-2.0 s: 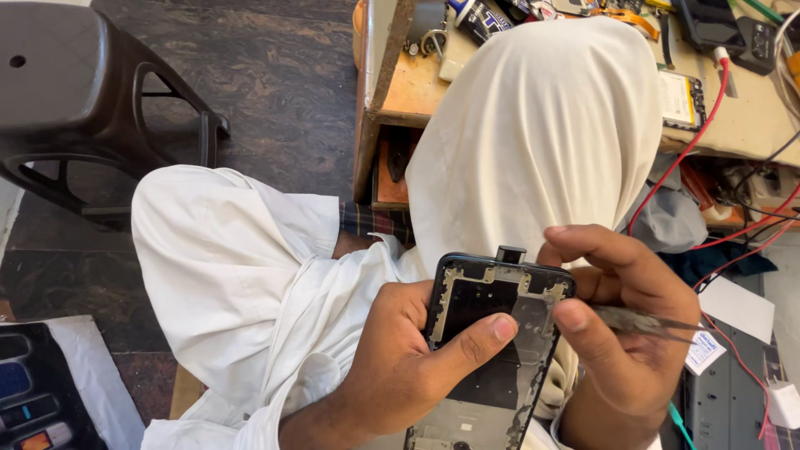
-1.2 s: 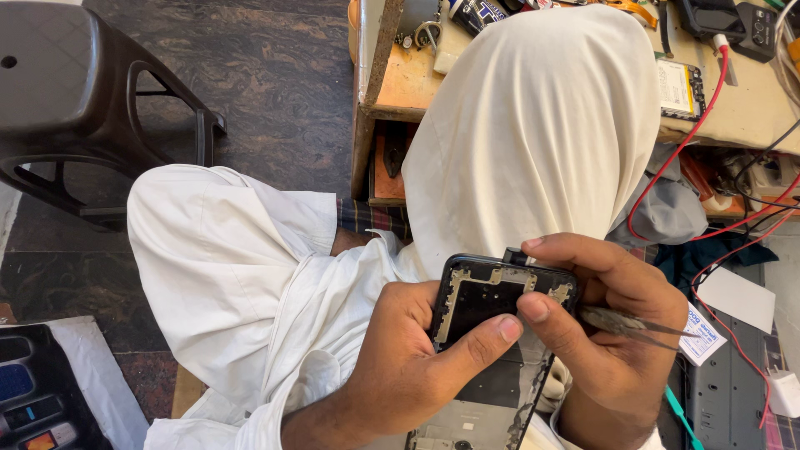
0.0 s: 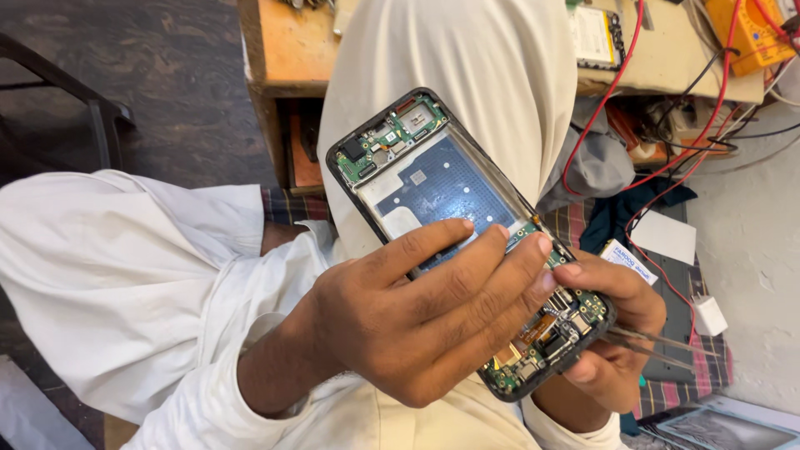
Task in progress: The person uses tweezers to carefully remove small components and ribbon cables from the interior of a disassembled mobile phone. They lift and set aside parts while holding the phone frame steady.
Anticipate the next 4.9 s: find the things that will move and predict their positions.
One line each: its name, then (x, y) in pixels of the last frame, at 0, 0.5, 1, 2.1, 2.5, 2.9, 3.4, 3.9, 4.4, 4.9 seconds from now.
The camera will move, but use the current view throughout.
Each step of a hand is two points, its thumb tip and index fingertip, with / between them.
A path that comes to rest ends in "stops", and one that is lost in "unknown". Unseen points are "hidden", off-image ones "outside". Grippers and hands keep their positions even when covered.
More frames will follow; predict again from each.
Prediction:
disassembled phone frame: (470, 244) (457, 215) (456, 217) (451, 226) (454, 234) (456, 236) (451, 232) (452, 241) (487, 281) (450, 361)
metal tweezers: (650, 346) (631, 317) (624, 318) (605, 326) (607, 323) (610, 327) (585, 331) (579, 305) (602, 304) (546, 327)
left hand: (519, 308)/(540, 269) (505, 286)/(522, 253) (505, 293)/(517, 260) (525, 299)/(541, 279) (518, 310)/(536, 294) (523, 316)/(541, 298) (505, 291)/(532, 262) (493, 323)/(518, 267) (511, 300)/(509, 260) (457, 317)/(456, 301)
right hand: (586, 362)/(575, 271) (565, 339)/(569, 239) (560, 336)/(569, 244) (563, 337)/(567, 242) (553, 341)/(563, 244) (558, 345)/(562, 254) (524, 304)/(529, 257) (520, 288)/(517, 254) (534, 300)/(522, 266) (488, 315)/(496, 272)

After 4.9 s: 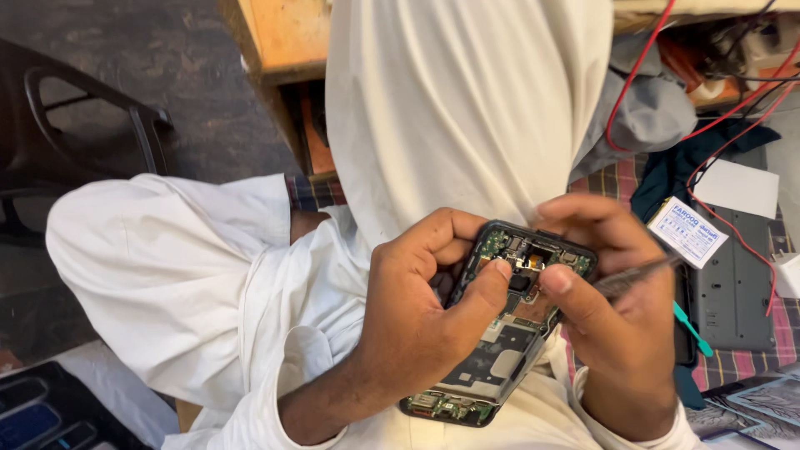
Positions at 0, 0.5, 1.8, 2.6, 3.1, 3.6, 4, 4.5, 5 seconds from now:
disassembled phone frame: (498, 328) (474, 330) (484, 331) (474, 328) (473, 324) (470, 319) (478, 320) (478, 326) (483, 325)
metal tweezers: (628, 278) (588, 350) (610, 313) (597, 273) (597, 282) (596, 282) (602, 301) (609, 307) (601, 331)
left hand: (503, 271)/(501, 253) (471, 276)/(476, 243) (490, 286)/(481, 269) (478, 263)/(476, 258) (478, 256)/(488, 239) (475, 251)/(489, 231) (484, 275)/(490, 236) (492, 270)/(493, 241) (499, 262)/(495, 243)
right hand: (545, 267)/(551, 214) (499, 274)/(511, 259) (521, 289)/(529, 250) (520, 267)/(508, 231) (519, 263)/(515, 250) (522, 259)/(521, 242) (513, 280)/(524, 260) (517, 276)/(528, 263) (509, 275)/(523, 258)

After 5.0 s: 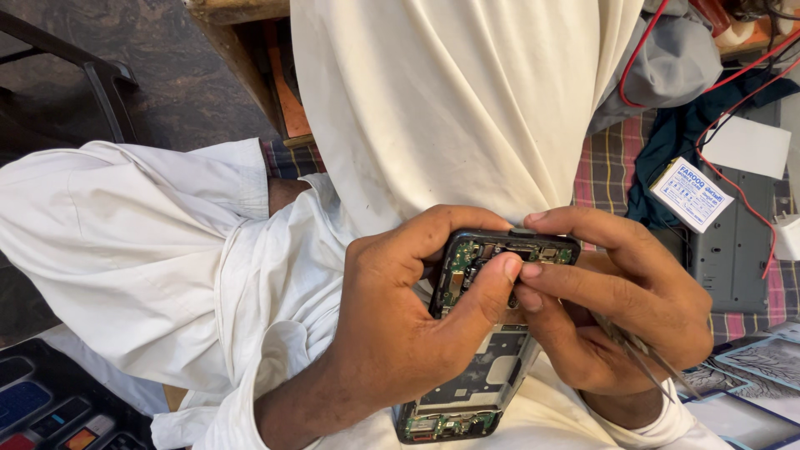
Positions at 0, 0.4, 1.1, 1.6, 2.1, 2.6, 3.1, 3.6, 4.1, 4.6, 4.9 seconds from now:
disassembled phone frame: (490, 337) (495, 339) (503, 341) (510, 349) (513, 356) (512, 351) (511, 355) (491, 343) (483, 340) (482, 330) (482, 324)
metal tweezers: (635, 350) (678, 304) (661, 285) (674, 307) (665, 322) (659, 321) (660, 329) (634, 293) (615, 266) (589, 273) (582, 270)
left hand: (513, 265)/(507, 238) (513, 267)/(508, 243) (536, 285)/(527, 244) (542, 299)/(538, 269) (541, 321)/(532, 296) (546, 318)/(532, 287) (544, 317)/(529, 289) (512, 284)/(509, 268) (494, 272)/(492, 260) (492, 258)/(491, 252) (484, 258)/(498, 236)
right hand: (521, 274)/(540, 256) (571, 268)/(574, 224) (560, 275)/(549, 236) (582, 293)/(577, 250) (576, 306)/(570, 278) (576, 313)/(570, 282) (579, 313)/(577, 269) (558, 279)/(541, 243) (558, 268)/(526, 245) (518, 276)/(516, 225) (494, 267)/(511, 218)

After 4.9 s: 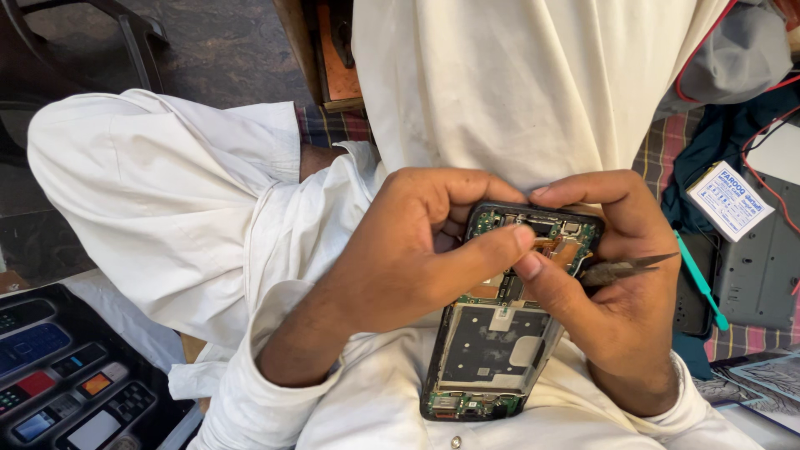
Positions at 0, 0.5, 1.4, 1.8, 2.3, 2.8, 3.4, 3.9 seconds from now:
disassembled phone frame: (509, 312) (509, 314) (506, 325) (612, 333) (612, 364) (643, 340) (603, 307) (540, 279)
metal tweezers: (621, 269) (624, 268) (627, 273) (708, 359) outside outside (769, 322) (689, 279)
left hand: (521, 245)/(535, 225) (502, 257)/(530, 216) (500, 276)/(528, 235) (546, 358)/(579, 311) (695, 425)/(741, 423) (716, 388)/(755, 372) (595, 342)/(597, 297) (541, 306)/(545, 245)
right hand: (526, 257)/(550, 208) (537, 250)/(552, 209) (551, 259)/(550, 233) (644, 337)/(701, 276) (763, 438)/outside (796, 385)/outside (633, 283)/(672, 254) (581, 264)/(596, 214)

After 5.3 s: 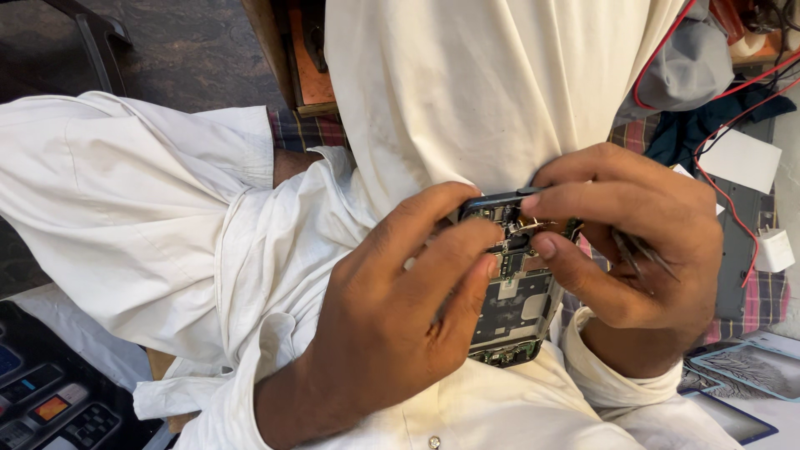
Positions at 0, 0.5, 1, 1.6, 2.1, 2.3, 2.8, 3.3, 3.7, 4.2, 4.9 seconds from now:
metal tweezers: (638, 250) (638, 255) (633, 253) (599, 261) (555, 252) (554, 252) (551, 251) (551, 249) (549, 244) (554, 245) (564, 243)
left hand: (492, 265)/(487, 225) (490, 269)/(489, 222) (494, 261)/(489, 220) (471, 252)/(472, 185) (473, 250)/(477, 189) (473, 250)/(477, 189) (470, 250)/(477, 189) (469, 250)/(475, 189) (463, 249)/(475, 186) (467, 246)/(476, 186) (481, 255)/(477, 187)
right hand: (543, 243)/(542, 201) (545, 247)/(542, 223) (540, 237)/(553, 189) (613, 275)/(604, 236) (573, 272)/(574, 246) (573, 272)/(574, 245) (564, 266)/(570, 245) (568, 270)/(572, 244) (563, 258)/(570, 233) (563, 251)/(573, 230) (564, 246)/(577, 227)

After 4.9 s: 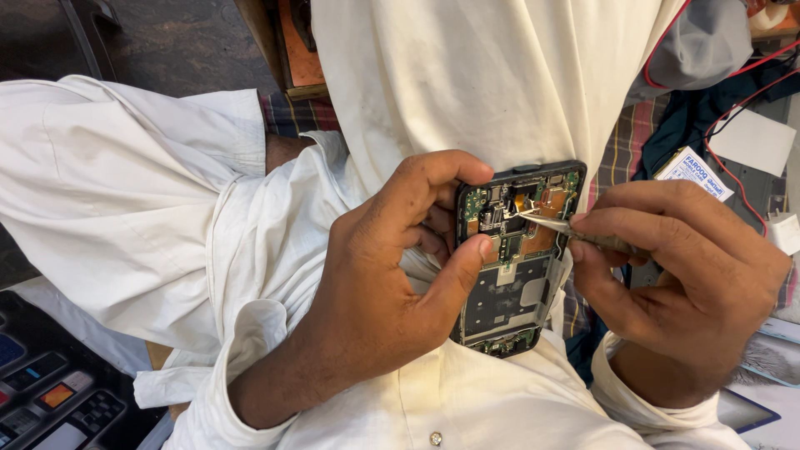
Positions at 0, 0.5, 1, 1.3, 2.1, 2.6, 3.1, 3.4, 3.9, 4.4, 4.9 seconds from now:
metal tweezers: (575, 231) (572, 231) (599, 220) (606, 218) (584, 245) (561, 238) (566, 249) (588, 239) (586, 191) (592, 209) (625, 233)
small metal phone component: (494, 215) (494, 217) (496, 220) (498, 221) (494, 216) (494, 217) (495, 226) (486, 231) (485, 235) (498, 248) (496, 237)
left hand: (486, 245)/(483, 170) (487, 242)/(497, 163) (492, 243)/(514, 157) (496, 248)/(520, 155) (488, 249)/(505, 152) (488, 250)/(503, 162) (501, 254)/(504, 190) (481, 249)/(487, 205) (481, 242)/(481, 215) (493, 261)/(493, 240) (491, 248)/(487, 230)
right hand: (575, 235)/(590, 214) (570, 234)/(590, 209) (593, 243)/(599, 197) (594, 231)/(601, 192) (579, 253)/(591, 220) (556, 243)/(568, 216) (546, 248)/(561, 220) (562, 235)/(584, 200) (532, 200)/(549, 146) (552, 229)/(548, 179) (533, 230)/(558, 196)

